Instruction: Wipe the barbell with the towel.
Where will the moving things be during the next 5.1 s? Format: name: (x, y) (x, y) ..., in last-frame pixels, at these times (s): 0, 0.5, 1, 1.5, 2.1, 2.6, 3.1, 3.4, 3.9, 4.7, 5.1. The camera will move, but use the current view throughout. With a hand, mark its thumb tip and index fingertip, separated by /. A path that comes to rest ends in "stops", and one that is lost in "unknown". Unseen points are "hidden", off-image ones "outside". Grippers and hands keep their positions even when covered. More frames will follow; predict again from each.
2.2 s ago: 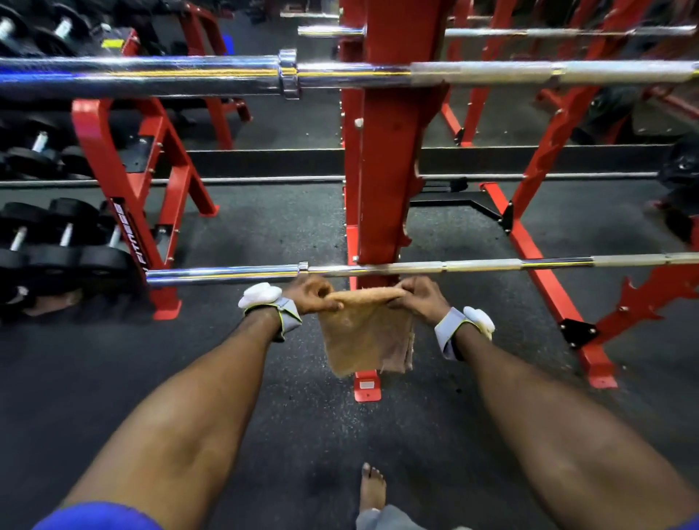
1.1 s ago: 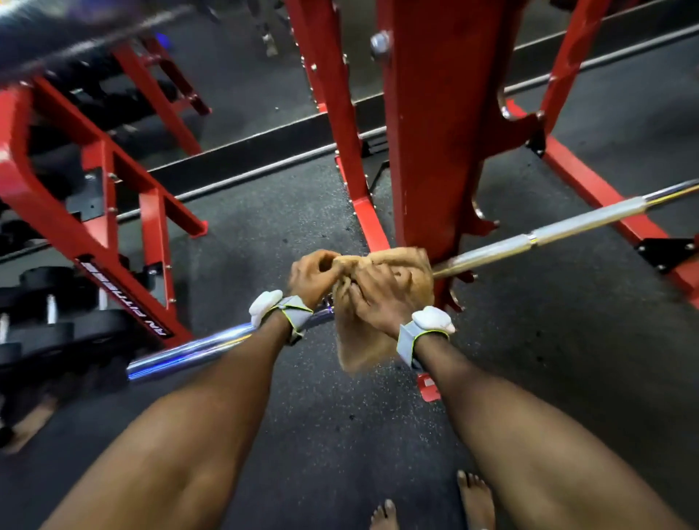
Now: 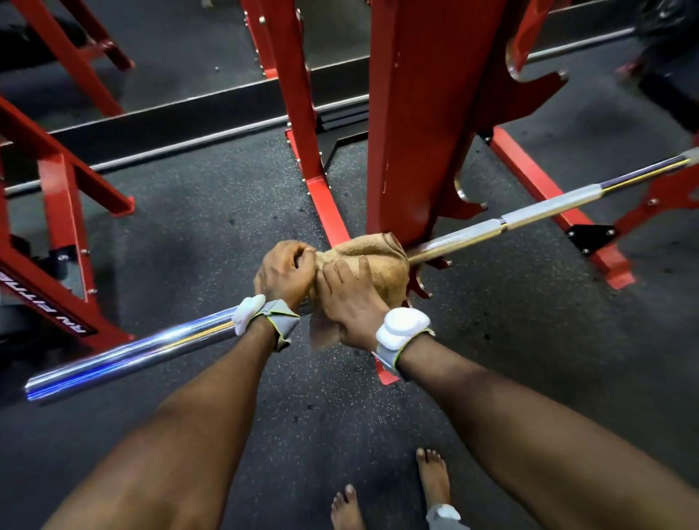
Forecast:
tan towel: (371, 279) (375, 274) (374, 273) (377, 274) (367, 275) (375, 274) (394, 271) (408, 267) (404, 269) (347, 282) (291, 304)
left hand: (307, 249)/(310, 252) (307, 250)/(309, 251) (306, 253)/(305, 250) (318, 258)/(309, 270) (306, 255)/(307, 263) (303, 253)/(303, 263) (304, 253)/(304, 264) (303, 252)/(302, 264) (311, 257)/(308, 266) (285, 265)/(289, 262) (219, 274)/(226, 268)
right hand: (342, 320)/(328, 273) (326, 309)/(329, 286) (336, 321)/(337, 287) (354, 326)/(343, 287) (363, 324)/(358, 298) (367, 331)/(356, 286) (393, 315)/(377, 278) (370, 306)/(371, 267) (390, 314)/(374, 266) (360, 293)/(341, 287) (281, 284)/(264, 262)

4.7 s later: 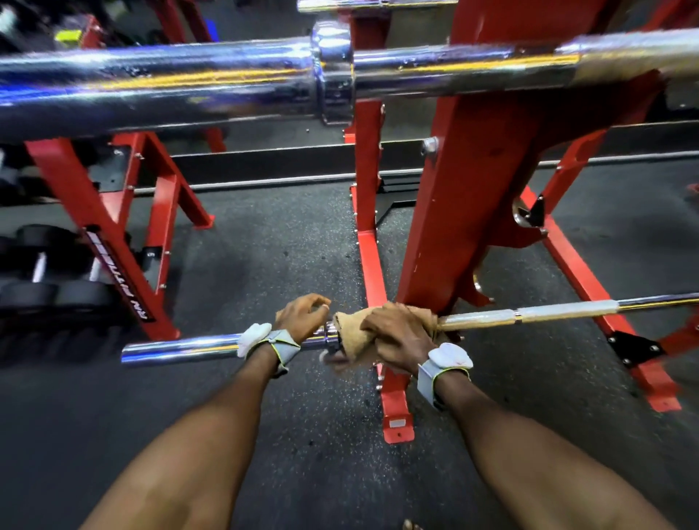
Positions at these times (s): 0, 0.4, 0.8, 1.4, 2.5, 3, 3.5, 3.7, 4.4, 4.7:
tan towel: (371, 333) (324, 340) (331, 337) (339, 337) (274, 345) (250, 349) (192, 351) (180, 357) (212, 346) (176, 359)
left hand: (326, 308)/(330, 306) (277, 303)/(282, 299) (254, 323)/(269, 326) (255, 322)/(270, 324) (138, 343)/(156, 334) (142, 344)/(157, 337) (136, 343)/(150, 339) (131, 341)/(142, 337) (128, 346)/(142, 348) (130, 339)/(150, 343)
right hand: (380, 345)/(365, 336) (320, 322)/(311, 302) (299, 358)/(294, 323) (305, 363)/(306, 331) (250, 371)/(240, 327) (218, 377)/(219, 328) (156, 393)/(154, 336) (156, 382)/(143, 331) (193, 373)/(192, 340) (138, 368)/(146, 339)

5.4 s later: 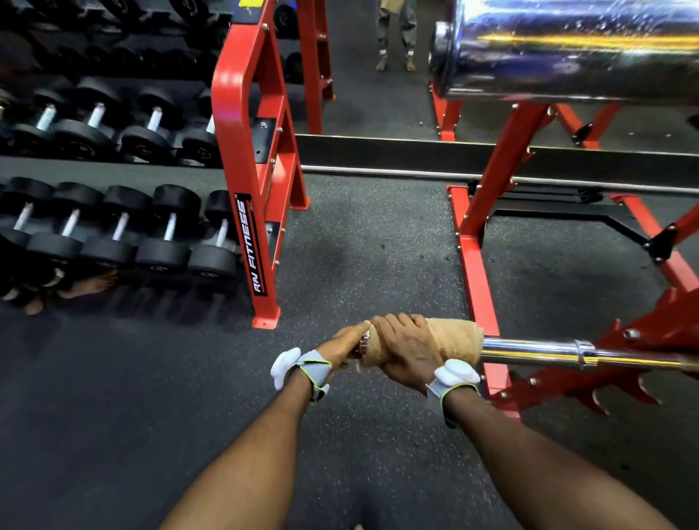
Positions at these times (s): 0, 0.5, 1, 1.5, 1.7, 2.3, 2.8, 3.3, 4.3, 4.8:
tan towel: (428, 342) (416, 365) (413, 343) (452, 361) (432, 361) (473, 356) (577, 363) (601, 371) outside hidden
left hand: (368, 322)/(370, 331) (372, 325)/(373, 334) (362, 333)/(366, 338) (372, 325)/(375, 331) (370, 322)/(374, 329) (380, 315)/(372, 309) (496, 328)/(492, 321) (605, 354)/(602, 361) outside unknown
right hand: (379, 361)/(379, 331) (380, 350)/(391, 341) (367, 363)/(364, 333) (412, 359)/(417, 333) (386, 350)/(388, 328) (441, 372)/(438, 329) (566, 383)/(547, 343) (623, 361)/(604, 337) unknown

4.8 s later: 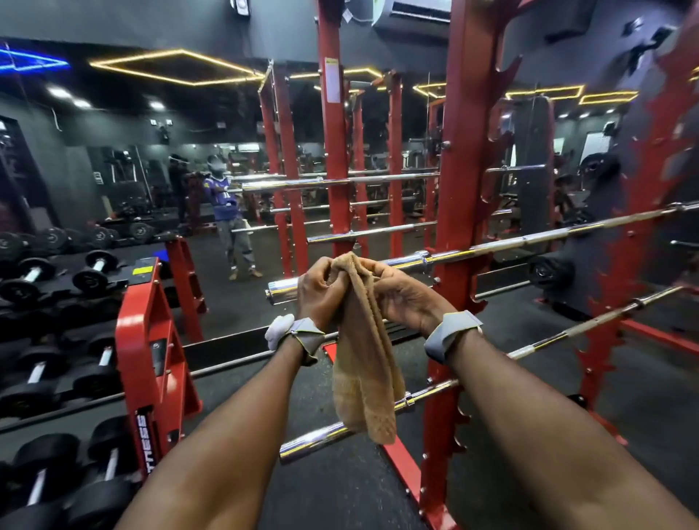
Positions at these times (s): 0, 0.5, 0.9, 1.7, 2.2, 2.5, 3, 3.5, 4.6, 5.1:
tan towel: (364, 350) (356, 341) (364, 323) (335, 309) (327, 291) (316, 280) (317, 308) (313, 302) (318, 297) (318, 305)
left hand: (347, 269)/(337, 280) (356, 256)/(349, 255) (339, 249)/(335, 248) (281, 267)/(273, 284) (280, 246)/(277, 251) (279, 243)/(274, 254) (278, 260)/(277, 257) (283, 258)/(289, 259) (276, 263)/(283, 262) (277, 265)/(283, 262)
right hand: (362, 293)/(344, 270) (362, 281)/(350, 270) (361, 266)/(378, 269) (351, 257)/(355, 257) (338, 239)/(349, 234) (330, 246)/(341, 231) (275, 275)/(288, 283) (275, 274)/(284, 285) (278, 287)/(282, 282) (278, 273)/(291, 283)

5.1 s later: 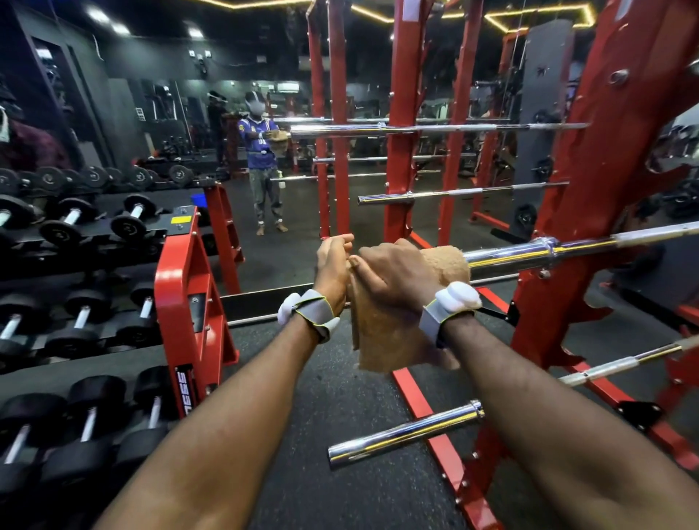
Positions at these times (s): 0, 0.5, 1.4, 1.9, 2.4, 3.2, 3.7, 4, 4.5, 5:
tan towel: (406, 309) (405, 309) (411, 307) (437, 301) (417, 304) (431, 303) (418, 304) (449, 304) (427, 301) (448, 302)
left hand: (347, 243)/(355, 239) (360, 243)/(365, 246) (359, 240)/(364, 249) (357, 245)/(372, 246) (359, 247)/(374, 248) (369, 252)/(378, 254) (369, 250)/(373, 257) (376, 252)/(382, 263) (370, 255)/(378, 263) (369, 255)/(375, 253)
right hand: (355, 260)/(368, 272) (371, 269)/(381, 273) (353, 258)/(357, 272) (398, 248)/(404, 265) (378, 266)/(380, 263) (392, 259)/(397, 262) (376, 267)/(379, 265) (417, 251)/(419, 262) (387, 265)/(386, 263) (408, 255)/(404, 264)

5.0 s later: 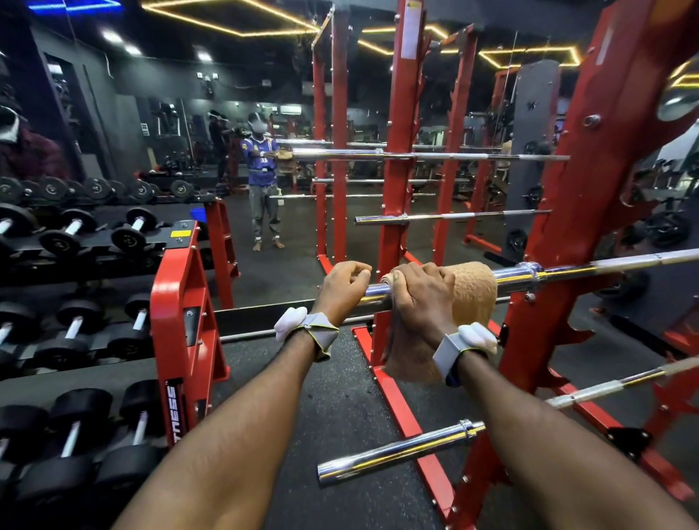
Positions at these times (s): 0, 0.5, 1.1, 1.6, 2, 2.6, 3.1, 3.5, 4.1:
tan towel: (437, 319) (431, 321) (419, 319) (427, 320) (432, 324) (460, 314) (465, 307) (478, 320) (484, 311)
left hand: (363, 273)/(369, 271) (365, 269)/(370, 272) (367, 271)/(375, 276) (369, 274)/(374, 280) (374, 278)/(371, 288) (418, 266)/(395, 286) stops
right hand: (400, 274)/(396, 283) (399, 277)/(394, 278) (388, 284)/(383, 280) (384, 277)/(383, 283) (389, 279)/(391, 280) (425, 262)/(433, 279) (437, 281)/(438, 282) (442, 255)/(446, 271) (450, 260)/(454, 272)

